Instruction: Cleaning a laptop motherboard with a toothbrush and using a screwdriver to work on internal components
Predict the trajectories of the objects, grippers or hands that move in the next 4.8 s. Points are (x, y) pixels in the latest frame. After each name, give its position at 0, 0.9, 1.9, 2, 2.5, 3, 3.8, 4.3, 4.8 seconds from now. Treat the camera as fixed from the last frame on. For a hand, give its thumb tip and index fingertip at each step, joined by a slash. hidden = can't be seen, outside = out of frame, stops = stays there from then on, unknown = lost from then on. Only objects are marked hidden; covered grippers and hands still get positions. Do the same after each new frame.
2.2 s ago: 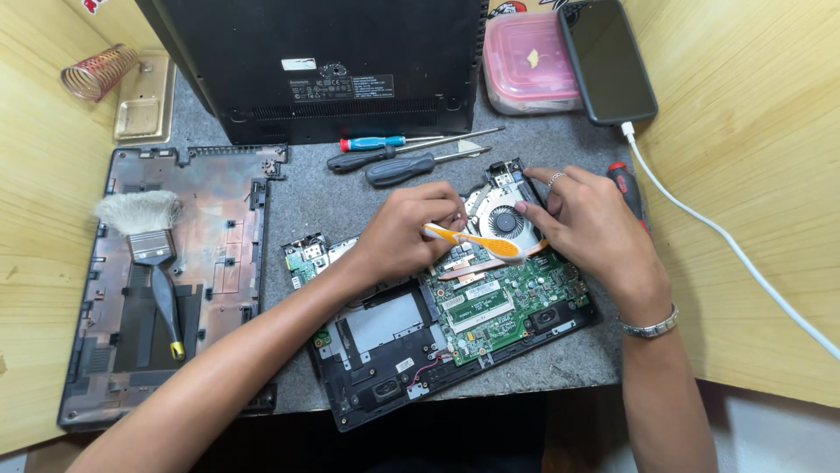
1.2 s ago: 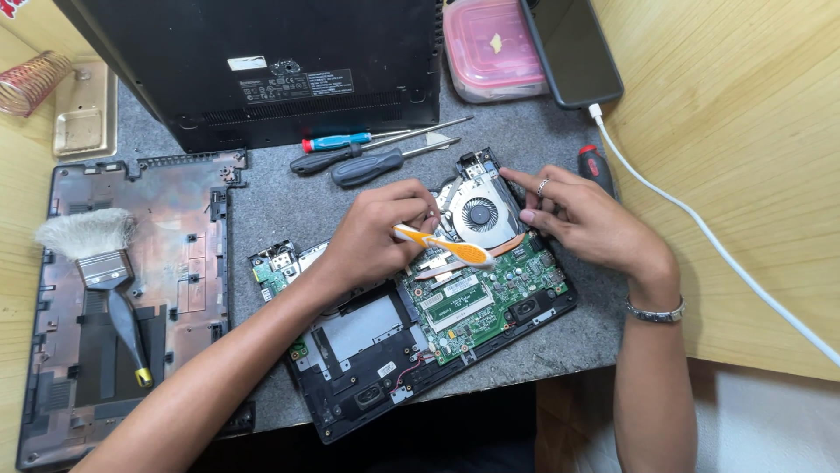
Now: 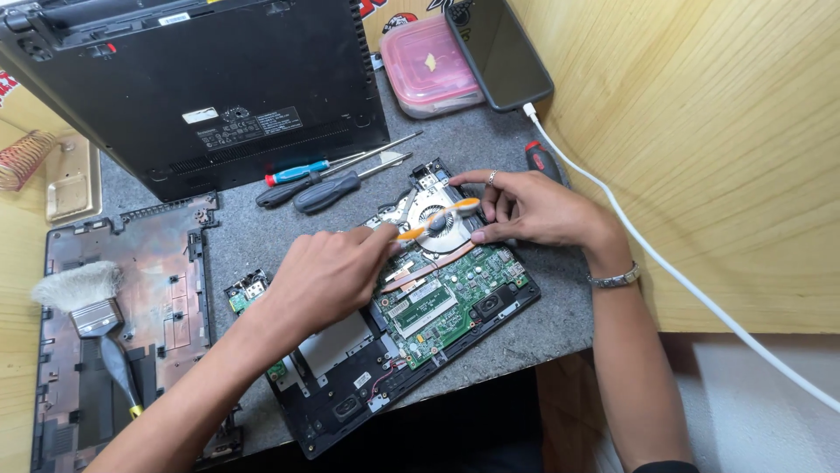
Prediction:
orange and white toothbrush: (417, 231) (430, 261) (407, 277) (369, 239) (395, 260) (405, 258) (404, 270) (414, 284) (335, 263)
left hand: (385, 249)/(376, 255) (393, 284)/(423, 273) (364, 310)/(386, 297) (333, 276)/(349, 257) (354, 281)/(380, 265) (369, 295)/(392, 276) (364, 299)/(390, 284) (369, 319)/(374, 332) (340, 337)/(347, 300)
right hand: (472, 243)/(455, 180) (474, 250)/(456, 183) (470, 237)/(457, 177) (468, 237)/(457, 178) (467, 236)/(456, 178) (469, 232)/(456, 178) (470, 227)/(455, 178) (469, 229)/(446, 186) (392, 268)/(395, 255)

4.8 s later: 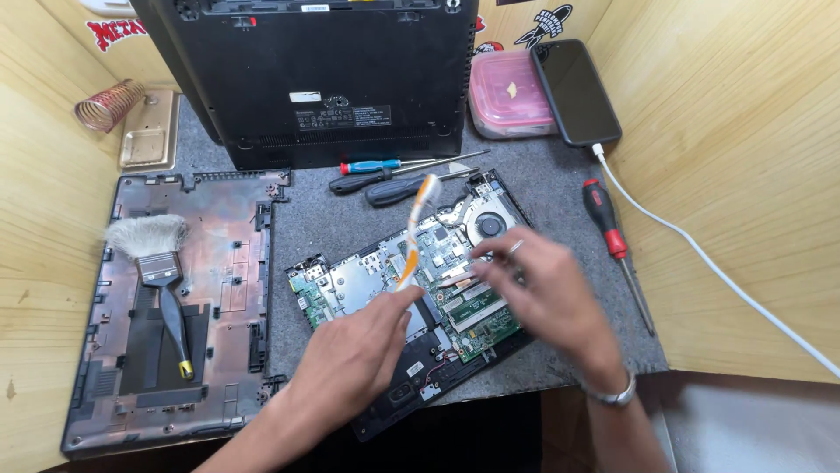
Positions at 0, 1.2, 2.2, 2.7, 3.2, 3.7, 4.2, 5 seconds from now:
orange and white toothbrush: (411, 256) (538, 270) (435, 265) (436, 311) (564, 233) hidden hidden hidden
gray-handled screwdriver: (412, 185) (412, 185) (412, 185) (412, 185) (412, 185) (412, 185) (420, 145) (515, 125)
left hand: (405, 326)/(416, 293) (409, 340)/(432, 305) (403, 345)/(429, 305) (402, 349)/(432, 308) (413, 335)/(433, 303) (358, 207)/(374, 178) (423, 142)/(417, 116) (534, 114)/(540, 90)
right hand: (473, 268)/(472, 258) (547, 295)/(551, 278) (466, 289)/(458, 273) (468, 341)/(460, 328) (568, 241)/(577, 234) (511, 180)/(507, 174) (525, 168)/(518, 163) (509, 176)/(503, 164)

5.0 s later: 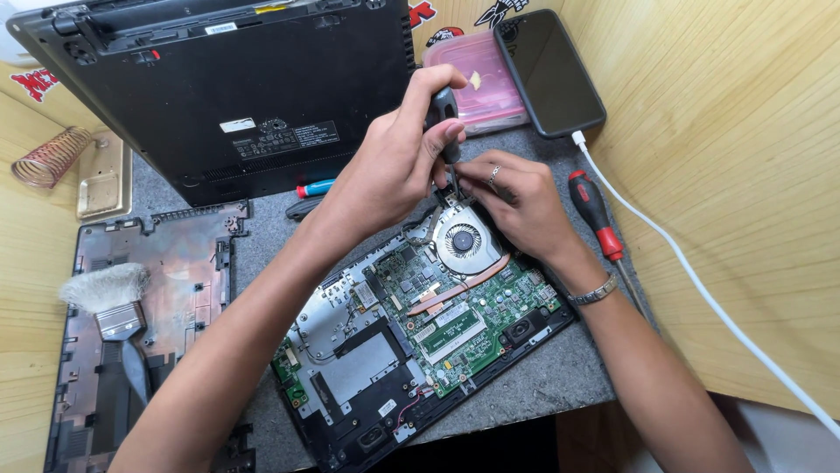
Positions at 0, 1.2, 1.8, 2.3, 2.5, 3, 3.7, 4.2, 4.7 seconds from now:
left hand: (458, 121)/(465, 88) (465, 130)/(480, 106) (471, 132)/(476, 109) (476, 133)/(482, 111) (476, 133)/(482, 111) (490, 132)/(490, 126) (477, 161)/(470, 129) (469, 139)/(464, 127) (492, 122)/(467, 107)
right hand: (461, 183)/(453, 171) (459, 180)/(459, 179) (457, 181)/(456, 180) (460, 179)/(462, 178) (461, 179)/(461, 178) (459, 181)/(464, 178) (450, 183)/(468, 184) (441, 192)/(468, 189) (449, 183)/(473, 185)

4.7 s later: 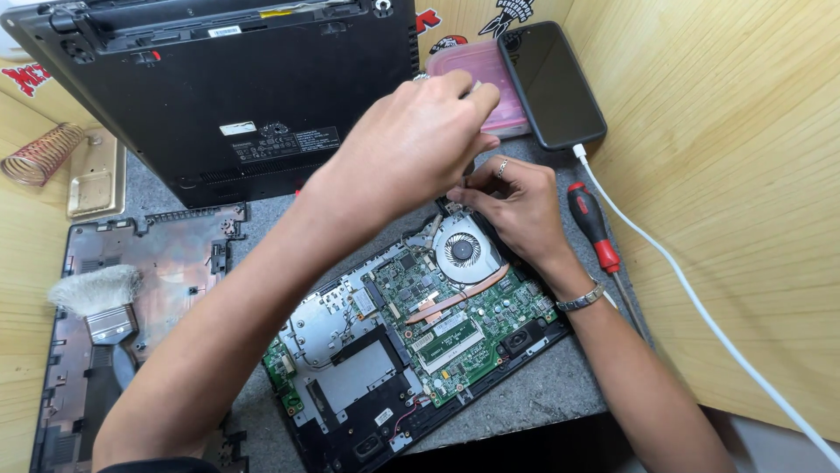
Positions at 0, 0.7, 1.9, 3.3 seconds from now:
long black-handled screwdriver: (295, 217) (295, 217) (362, 166) (479, 133)
left hand: (492, 135)/(468, 119) (301, 259)/(292, 240) (346, 166)/(340, 156) (481, 100)/(517, 41)
right hand: (447, 193)/(472, 196) (454, 180)/(445, 169) (472, 172)/(462, 157) (460, 186)/(456, 185)

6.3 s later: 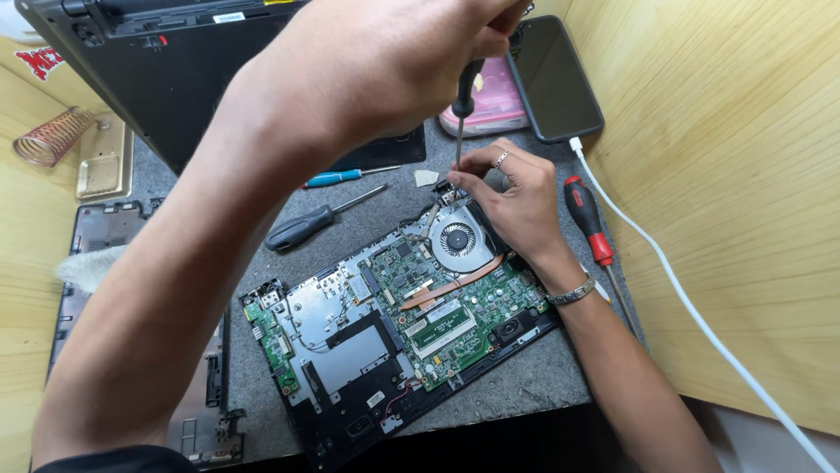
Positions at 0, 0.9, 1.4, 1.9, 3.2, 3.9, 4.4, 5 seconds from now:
long black-handled screwdriver: (463, 105) (458, 138) (456, 153) (463, 125) (469, 139) (444, 103) (254, 325) (176, 372)
left hand: (485, 47)/(477, 40) (541, 108)/(531, 99) (446, 51)/(468, 63) (507, 102)/(487, 86) (524, 69)/(488, 23) (454, 93)/(437, 88) (246, 345)/(233, 359) (164, 407)/(154, 423)
right hand: (446, 173)/(459, 168) (459, 179)/(466, 179) (446, 178)/(455, 174) (450, 169)/(446, 171) (453, 173)/(451, 175) (447, 186)/(442, 166) (476, 179)/(458, 174) (450, 208)/(441, 191)

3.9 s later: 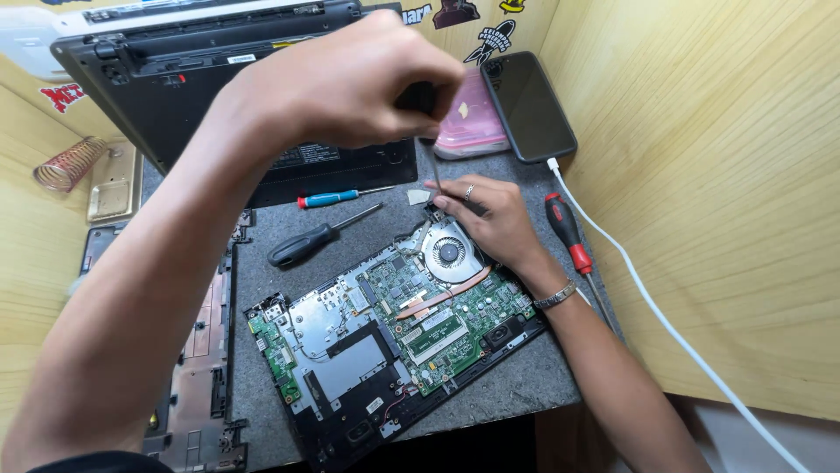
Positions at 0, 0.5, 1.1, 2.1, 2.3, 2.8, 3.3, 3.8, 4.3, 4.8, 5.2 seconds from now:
long black-handled screwdriver: (427, 131) (258, 333) (185, 379) (201, 394) (206, 396) (207, 389) (306, 312) (455, 173) (480, 165) (476, 172) (508, 189)
open laptop base with motherboard: (395, 334) (395, 334) (392, 344) (386, 350) (389, 348) (391, 351) (401, 349) stops
left hand: (435, 123)/(420, 119) (251, 352)/(238, 366) (174, 412)/(164, 428) (187, 416)/(182, 432) (180, 435)/(200, 410) (196, 395)/(186, 397) (292, 325)/(260, 319) (465, 145)/(464, 71) (490, 133)/(494, 79) (486, 146)/(487, 93) (542, 152)/(539, 132)
right hand: (433, 203)/(428, 185) (460, 196)/(444, 192) (438, 223)/(429, 207) (457, 234)/(448, 226) (464, 234)/(454, 226) (466, 239)/(451, 230) (461, 210)/(450, 208) (462, 229)/(449, 229) (466, 214)/(477, 233) (463, 218)/(475, 236) (472, 226)/(481, 246)

